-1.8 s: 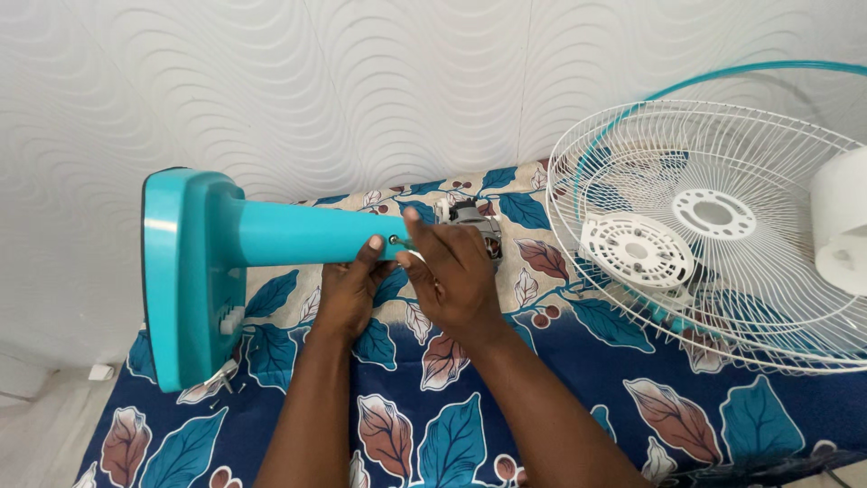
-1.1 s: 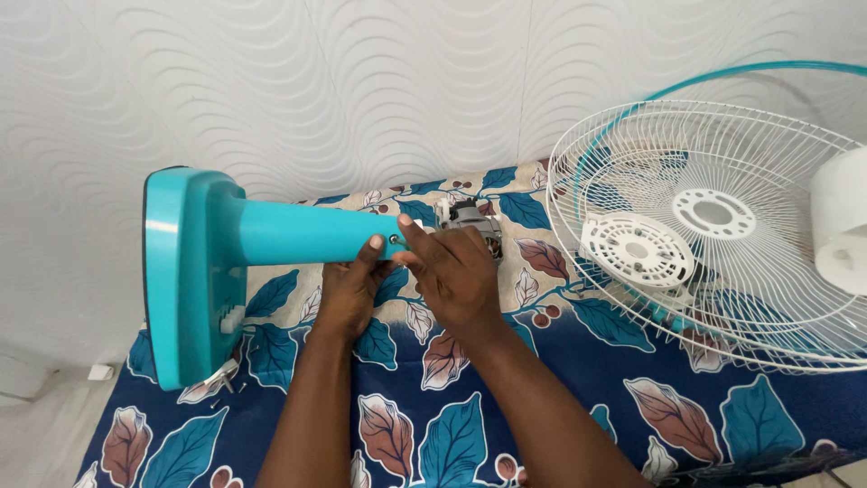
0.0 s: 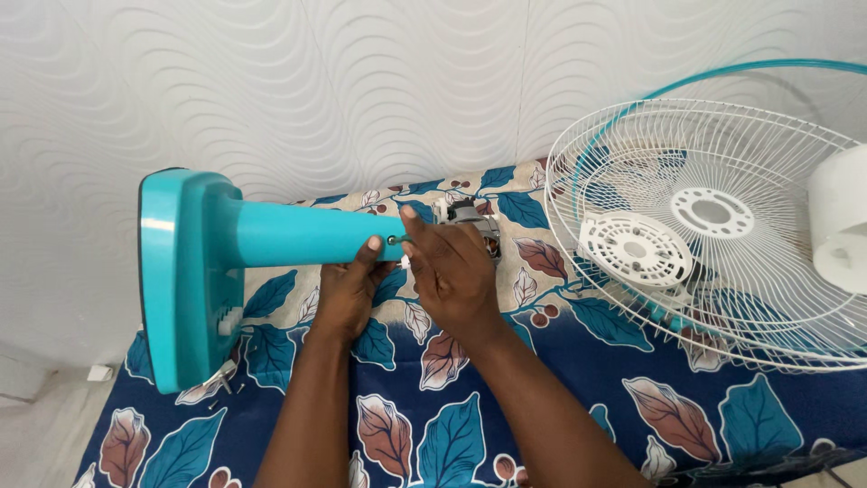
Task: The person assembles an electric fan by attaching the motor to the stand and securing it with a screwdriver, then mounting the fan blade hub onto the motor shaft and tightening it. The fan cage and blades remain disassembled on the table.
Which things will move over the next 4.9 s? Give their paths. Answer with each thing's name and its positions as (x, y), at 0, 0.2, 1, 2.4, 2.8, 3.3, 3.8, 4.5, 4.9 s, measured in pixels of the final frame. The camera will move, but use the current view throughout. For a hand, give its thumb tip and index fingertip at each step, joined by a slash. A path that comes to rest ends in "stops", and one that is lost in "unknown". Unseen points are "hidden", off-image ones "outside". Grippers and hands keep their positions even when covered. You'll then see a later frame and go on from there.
green-handled screwdriver: (400, 240) (402, 243) (405, 246) (421, 253) (423, 260) (421, 260) (419, 258) (422, 256) (428, 250)
right hand: (406, 244)/(404, 205) (406, 255)/(402, 217) (397, 255)/(405, 212) (399, 251)/(414, 238) (396, 254)/(425, 258) (392, 257)/(410, 244) (391, 258)/(407, 244) (388, 256)/(422, 247) (406, 251)/(419, 238)

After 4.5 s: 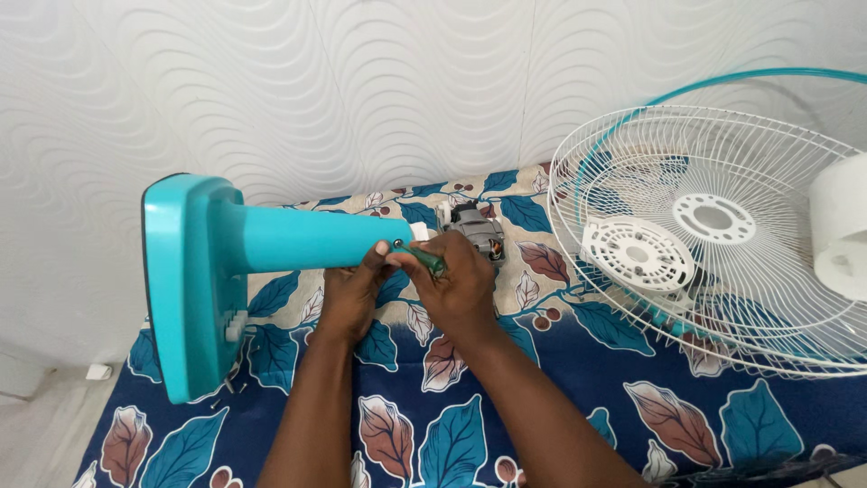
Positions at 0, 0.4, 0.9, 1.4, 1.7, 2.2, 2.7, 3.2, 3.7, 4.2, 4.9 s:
teal fan stand with base: (240, 256) (240, 256) (240, 256) (239, 256) (243, 256) (245, 242) (244, 235) (234, 234) (218, 233) (191, 253) (189, 251)
metal fan motor: (475, 228) (475, 228) (475, 228) (475, 228) (475, 228) (464, 238) (464, 242) (455, 243) (437, 247) stops
green-handled screwdriver: (427, 258) (432, 252) (423, 264) (422, 260) (425, 257) (511, 209) (523, 217) (519, 218) (501, 218) (483, 219) (499, 219)
left hand: (383, 241)/(382, 238) (382, 241)/(381, 233) (383, 241)/(381, 234) (383, 242)/(381, 236) (383, 241)/(383, 235) (381, 235)/(385, 235) (380, 234)/(386, 237) (371, 234)/(371, 234) (352, 230)/(354, 233) (331, 226)/(336, 233) (327, 237)/(317, 221)
right hand: (393, 258)/(426, 249) (410, 253)/(423, 240) (401, 262)/(408, 248) (393, 257)/(413, 246) (395, 254)/(417, 245) (492, 206)/(491, 221) (475, 221)/(509, 232) (465, 223)/(501, 230) (451, 227)/(481, 227) (439, 232)/(463, 229) (449, 218)/(482, 227)

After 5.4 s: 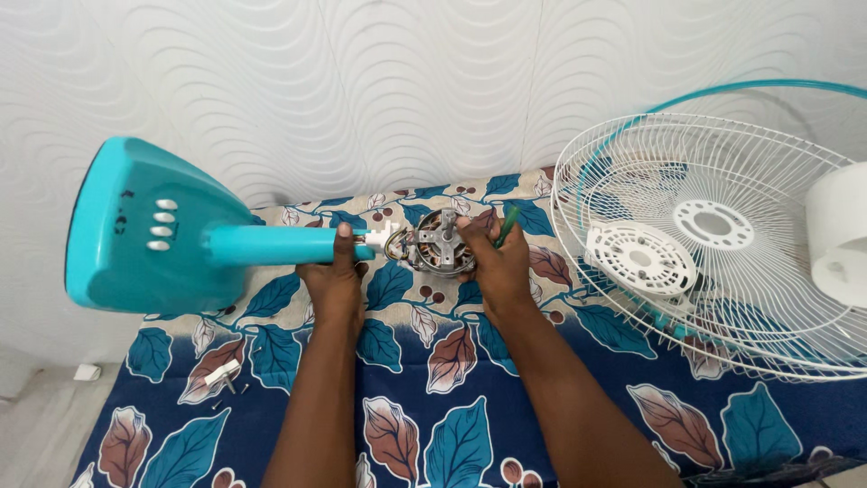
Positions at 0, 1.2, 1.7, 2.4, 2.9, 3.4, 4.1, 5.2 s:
teal fan stand with base: (196, 237) (207, 254) (206, 255) (206, 254) (202, 253) stops
left hand: (349, 226)/(320, 226) (344, 228)/(338, 222) (342, 226)/(348, 227) (343, 228)/(350, 225) (339, 229)/(355, 227) (351, 233)/(370, 227) (364, 234)/(390, 221) (367, 228)/(390, 233)

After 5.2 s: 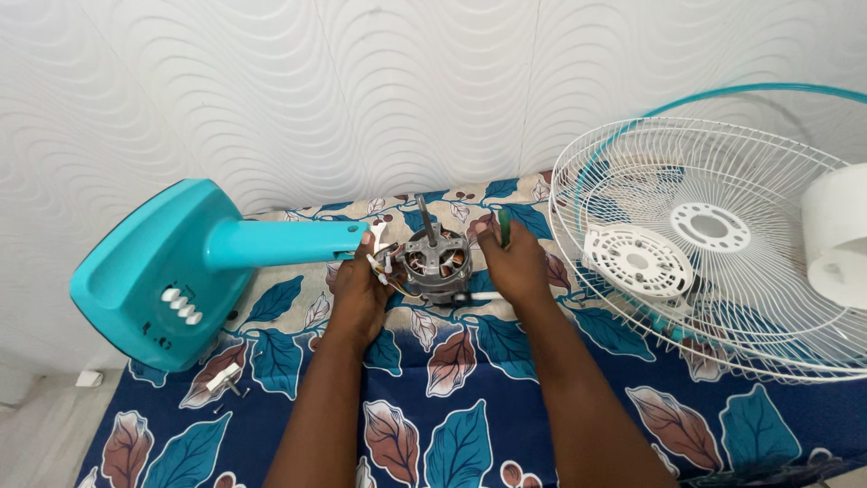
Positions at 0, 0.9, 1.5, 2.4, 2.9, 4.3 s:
teal fan stand with base: (198, 259) (197, 261) (197, 259) (200, 253) (193, 251) (216, 227)
metal fan motor: (436, 262) (436, 263) (437, 262) (434, 269) (434, 271) (420, 280)
green-handled screwdriver: (504, 226) (497, 234) (490, 237) (497, 229) (488, 235) (501, 236)
right hand: (479, 226)/(492, 232) (473, 238)/(480, 261) (473, 232)/(479, 258) (478, 228)/(468, 241) (468, 228)/(471, 252) (476, 231)/(470, 238)

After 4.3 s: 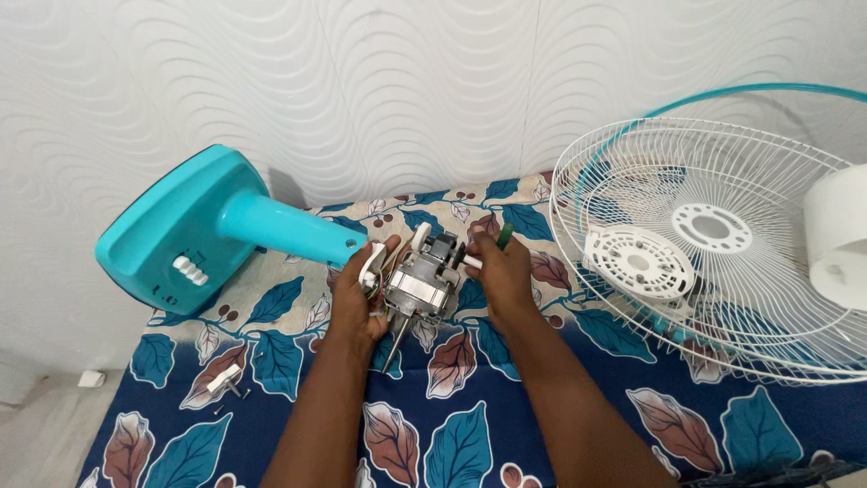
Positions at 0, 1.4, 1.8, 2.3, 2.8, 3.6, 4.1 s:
green-handled screwdriver: (504, 237) (492, 241) (496, 241) (491, 242) (490, 246) (482, 247) (481, 244)
right hand: (478, 232)/(473, 239) (454, 259)/(462, 255) (463, 262)/(455, 242) (455, 249)/(456, 257) stops

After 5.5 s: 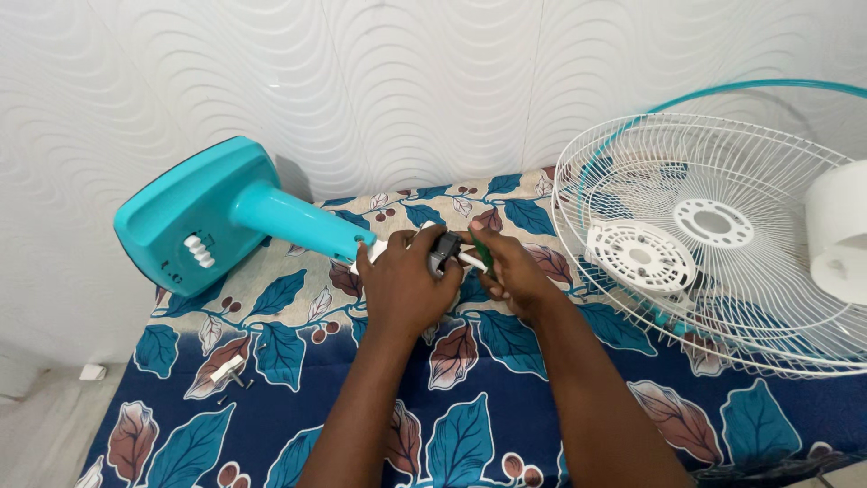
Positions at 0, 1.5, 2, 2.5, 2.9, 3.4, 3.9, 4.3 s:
green-handled screwdriver: (484, 253) (493, 253) (494, 250) (504, 231) (500, 230) (495, 233) (495, 234) (502, 215)
right hand: (479, 222)/(453, 246) (479, 280)/(487, 264) (485, 267)/(489, 261) (467, 244)/(467, 237) (462, 252)/(466, 243) (457, 249)/(461, 241) (458, 250)/(461, 244) (478, 227)/(476, 230)

